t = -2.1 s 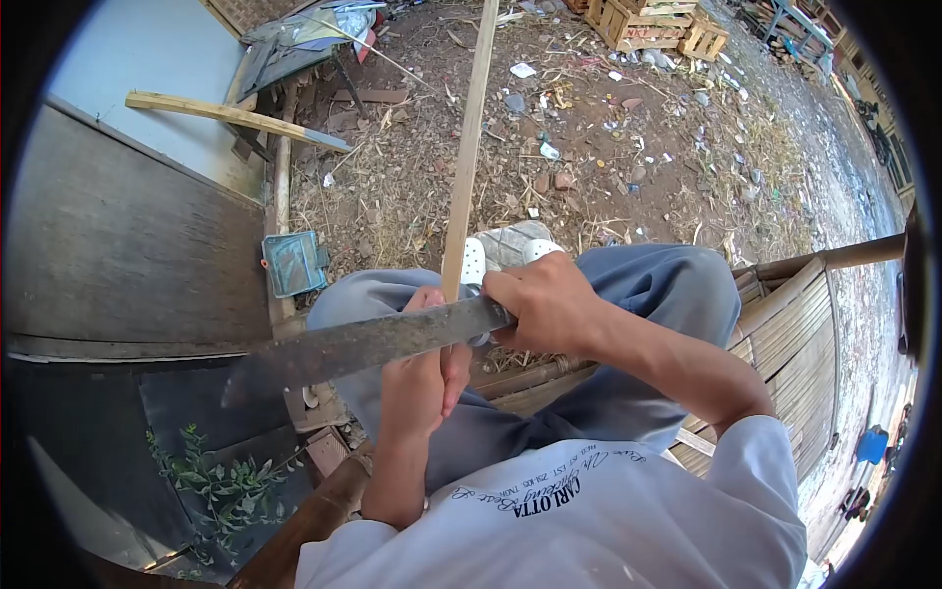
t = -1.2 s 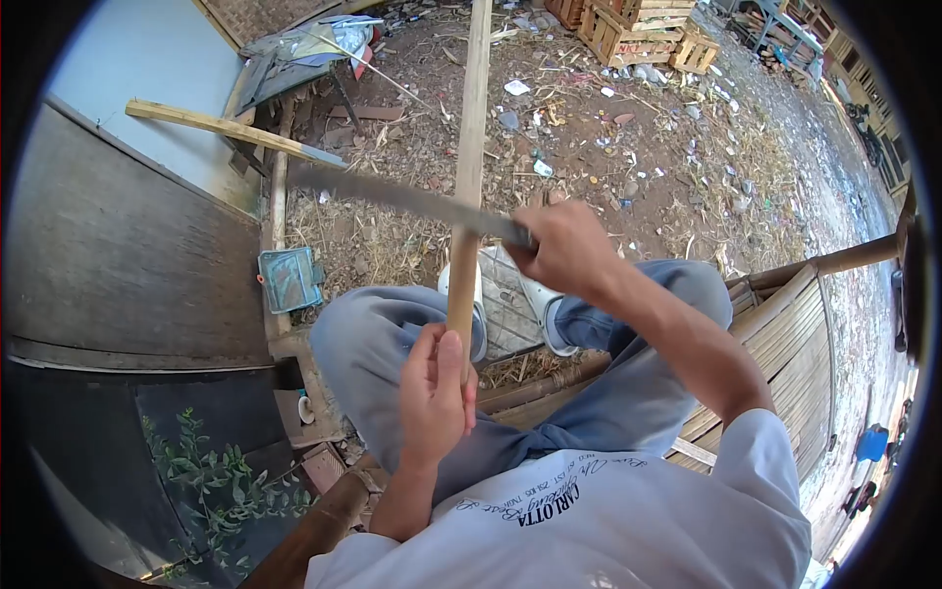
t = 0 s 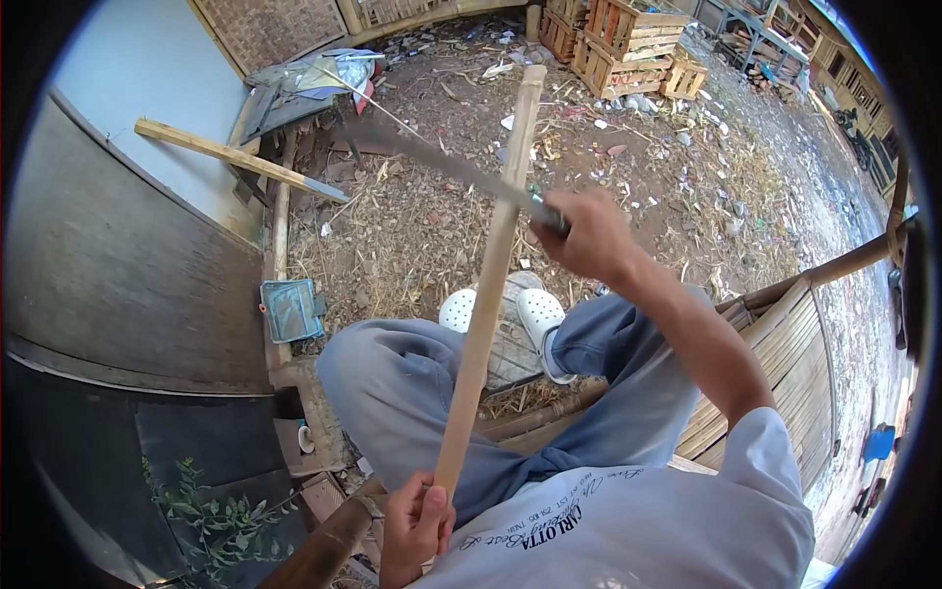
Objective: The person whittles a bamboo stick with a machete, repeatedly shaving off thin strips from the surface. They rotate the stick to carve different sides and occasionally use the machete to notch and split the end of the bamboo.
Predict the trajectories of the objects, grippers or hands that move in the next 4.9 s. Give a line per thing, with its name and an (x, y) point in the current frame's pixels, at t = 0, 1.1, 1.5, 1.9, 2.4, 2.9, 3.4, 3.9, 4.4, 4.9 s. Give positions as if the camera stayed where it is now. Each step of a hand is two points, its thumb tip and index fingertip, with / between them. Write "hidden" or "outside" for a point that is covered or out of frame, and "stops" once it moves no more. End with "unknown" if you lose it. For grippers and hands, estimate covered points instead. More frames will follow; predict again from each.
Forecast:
flat bamboo stick: (496, 265) (527, 220) (404, 126) (516, 220) (512, 240) (493, 221) (505, 194) (546, 285) (489, 298) (456, 285)
black-handled machete: (471, 175) (574, 150) (530, 200) (528, 134) (534, 118) (411, 288) (444, 241) (625, 92) (445, 290) (652, 120)
left hand: (435, 481)/(449, 489) (522, 271)/(500, 242) (445, 158)/(440, 130) (480, 372)/(463, 348) (473, 260)/(479, 298) (455, 267)/(459, 303) (460, 254)/(467, 301) (483, 361)/(489, 401) (457, 336)/(467, 383) (442, 358)/(458, 386)
right hand: (537, 223)/(549, 221) (534, 193)/(526, 196) (506, 215)/(507, 211) (540, 201)/(551, 205) (549, 189)/(555, 174) (506, 293)/(514, 267) (536, 246)/(540, 212) (617, 141)/(622, 156) (534, 295)/(544, 280) (616, 165)/(625, 191)

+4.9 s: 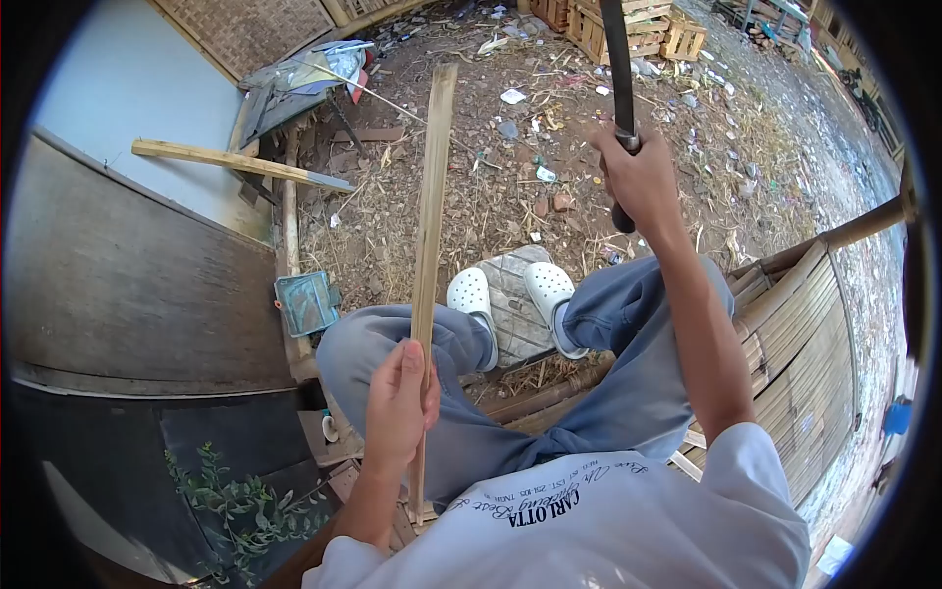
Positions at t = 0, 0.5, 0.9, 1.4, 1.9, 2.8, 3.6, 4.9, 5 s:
flat bamboo stick: (427, 265) (473, 230) (491, 232) (467, 271) (419, 279) (502, 240) (513, 185) (443, 231) (458, 263)
black-handled machete: (621, 74) (505, 102) (479, 133) (437, 241) (506, 137) (633, 136) (638, 127) (494, 173) (547, 208)
left hand: (416, 339)/(437, 366) (469, 299)/(481, 284) (466, 328)/(466, 325) (447, 373)/(450, 368) (424, 334)/(449, 323) (408, 340)/(429, 326) (352, 308)/(388, 310) (375, 185)/(368, 138) (417, 246)/(390, 208)
right hand: (586, 126)/(602, 153) (526, 194)/(543, 201) (546, 180)/(565, 185) (519, 245)/(528, 237) (479, 207)/(503, 212) (602, 102)/(600, 108) (613, 91)/(612, 103) (497, 211)/(510, 212) (533, 233)/(540, 228)

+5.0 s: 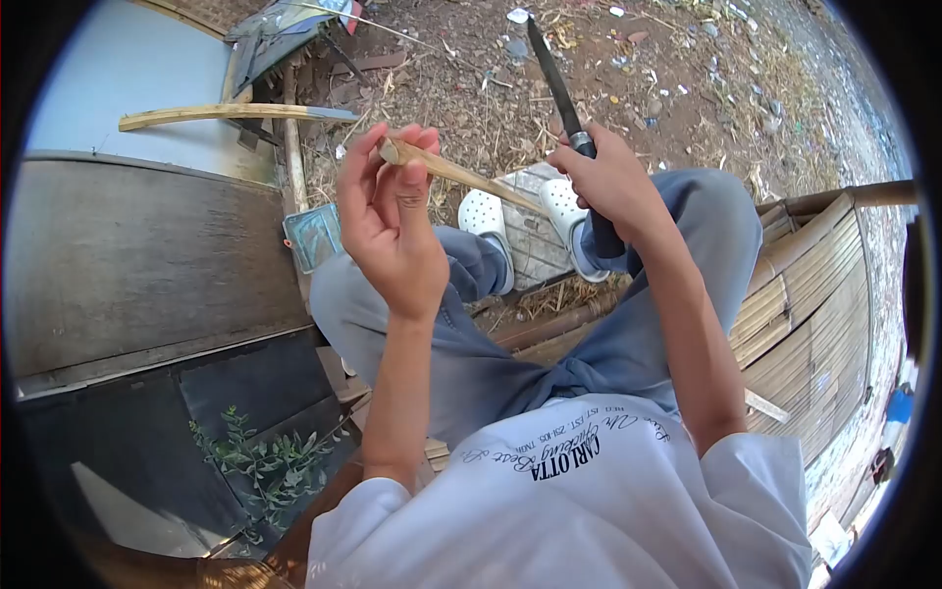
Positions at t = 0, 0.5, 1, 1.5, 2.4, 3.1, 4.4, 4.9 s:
flat bamboo stick: (468, 177) (512, 247) (521, 242) (513, 249) (523, 256) (525, 258) (545, 259) (542, 264)
black-handled machete: (570, 118) (551, 253) (516, 229) (521, 245) (511, 266) (512, 269) (545, 259) (539, 261)
left hand: (416, 159)/(381, 119) (456, 260)/(442, 225) (466, 250)/(466, 231) (448, 216)/(466, 242) (438, 261)/(461, 283) (440, 264)/(465, 285) (456, 205)/(489, 224) (472, 205)/(493, 249)
right hand: (555, 144)/(562, 140) (542, 295)/(551, 286) (533, 295)/(547, 301) (532, 293)/(542, 303) (531, 316)/(539, 319) (537, 310)/(545, 317) (554, 266)/(542, 287) (543, 271)/(534, 304)

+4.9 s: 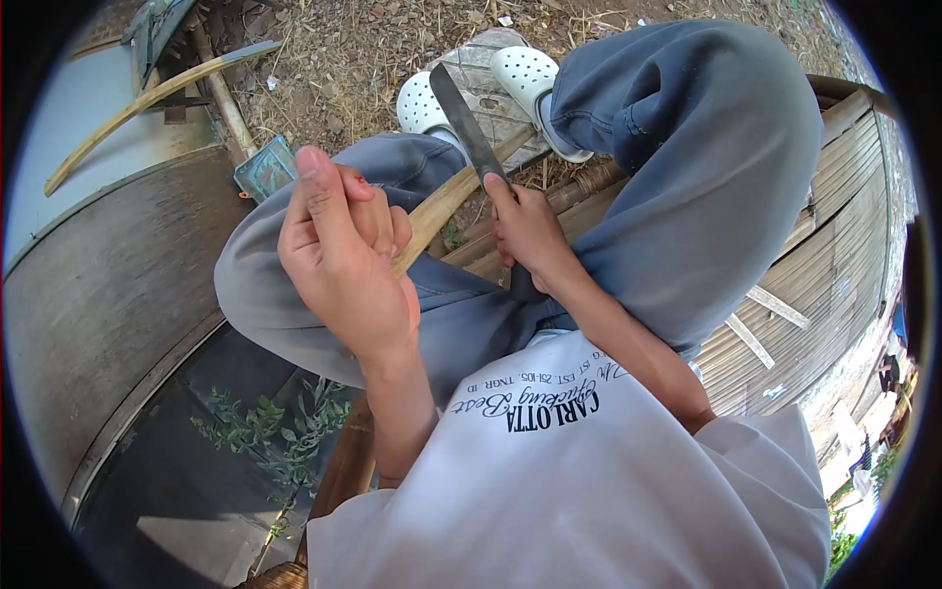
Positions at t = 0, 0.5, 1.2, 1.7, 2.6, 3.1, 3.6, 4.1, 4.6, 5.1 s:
flat bamboo stick: (442, 203) (425, 205) (431, 210) (436, 214) (428, 204) (405, 216) (428, 214) (441, 207) (417, 218) (422, 193)
black-handled machete: (484, 159) (459, 161) (474, 150) (445, 165) (458, 151) (423, 171) (455, 155) (463, 151) (436, 168) (499, 157)
left hand: (288, 152)/(351, 203) (268, 155)/(330, 195) unknown
right hand: (491, 173)/(489, 215) (463, 182)/(466, 232) (491, 166)/(482, 214) (477, 183)/(479, 233) (478, 165)/(473, 218) (446, 193)/(450, 249) (472, 171)/(470, 224) (478, 161)/(478, 210) (459, 198)/(475, 242) (504, 169)/(495, 205)

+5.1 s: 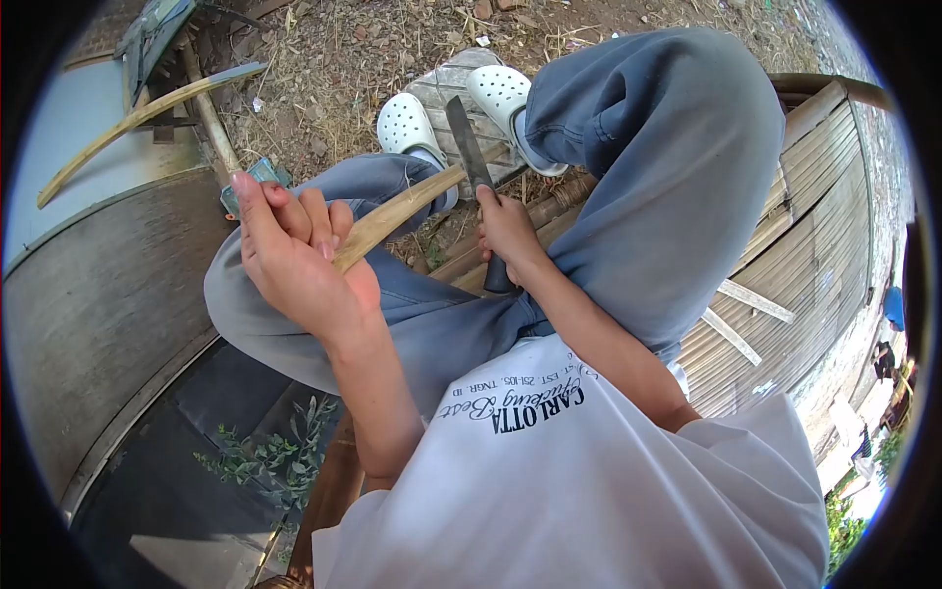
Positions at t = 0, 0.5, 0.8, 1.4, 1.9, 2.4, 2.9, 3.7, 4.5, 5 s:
flat bamboo stick: (405, 205) (416, 194) (413, 187) (403, 197) (404, 175) (365, 216) (348, 232) (334, 253) (378, 250) (354, 16)
black-handled machete: (477, 174) (493, 161) (491, 165) (493, 157) (469, 175) (459, 186) (438, 191) (396, 203) (435, 165) outside
left hand: (231, 174)/(275, 203) (257, 143)/(299, 179) (262, 117)/(305, 161) (270, 137)/(315, 182) (315, 91)/(366, 142) (238, 159)/(282, 201) (220, 196)/(264, 227) (227, 220)/(267, 243) (212, 279)/(272, 298) (398, 420)/(387, 389)
right hand: (483, 185)/(475, 220) (495, 167)/(494, 194) (496, 171)/(489, 200) (494, 161)/(492, 190) (472, 182)/(470, 209) (461, 190)/(463, 216) (445, 195)/(452, 223) (408, 212)/(434, 245) (411, 180)/(424, 197) outside

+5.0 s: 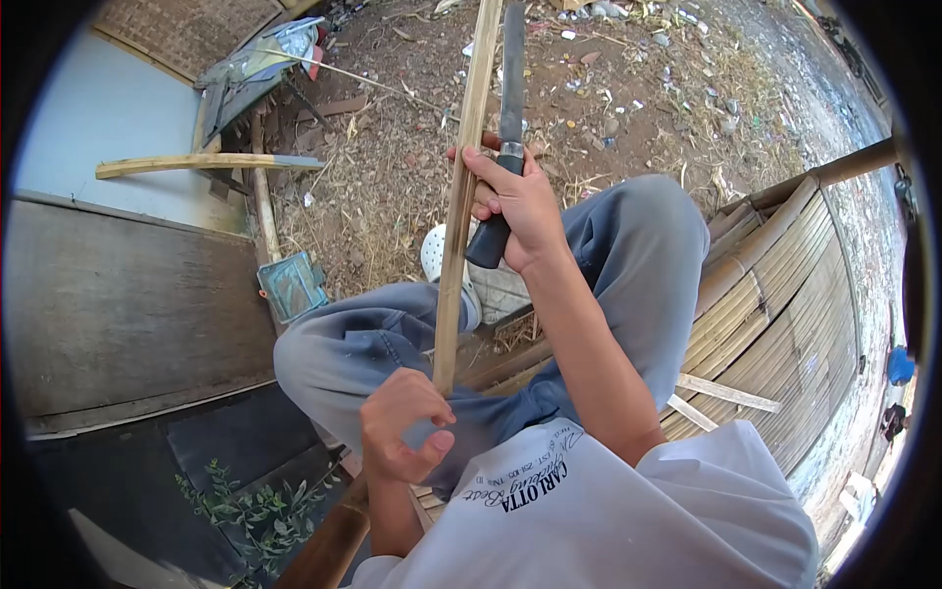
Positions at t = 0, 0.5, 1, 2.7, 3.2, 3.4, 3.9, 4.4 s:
flat bamboo stick: (465, 169) (431, 212) (413, 236) hidden hidden (455, 254) (447, 264) (447, 285)
black-handled machete: (511, 118) (452, 184) (460, 204) hidden hidden (463, 218) (455, 227) (481, 237)
left hand: (458, 422)/(446, 410) (252, 123)/(267, 52) (318, 213)/(307, 161) unknown
right hand: (474, 144)/(484, 137) (436, 241)/(448, 231) (462, 253)/(466, 239) unknown

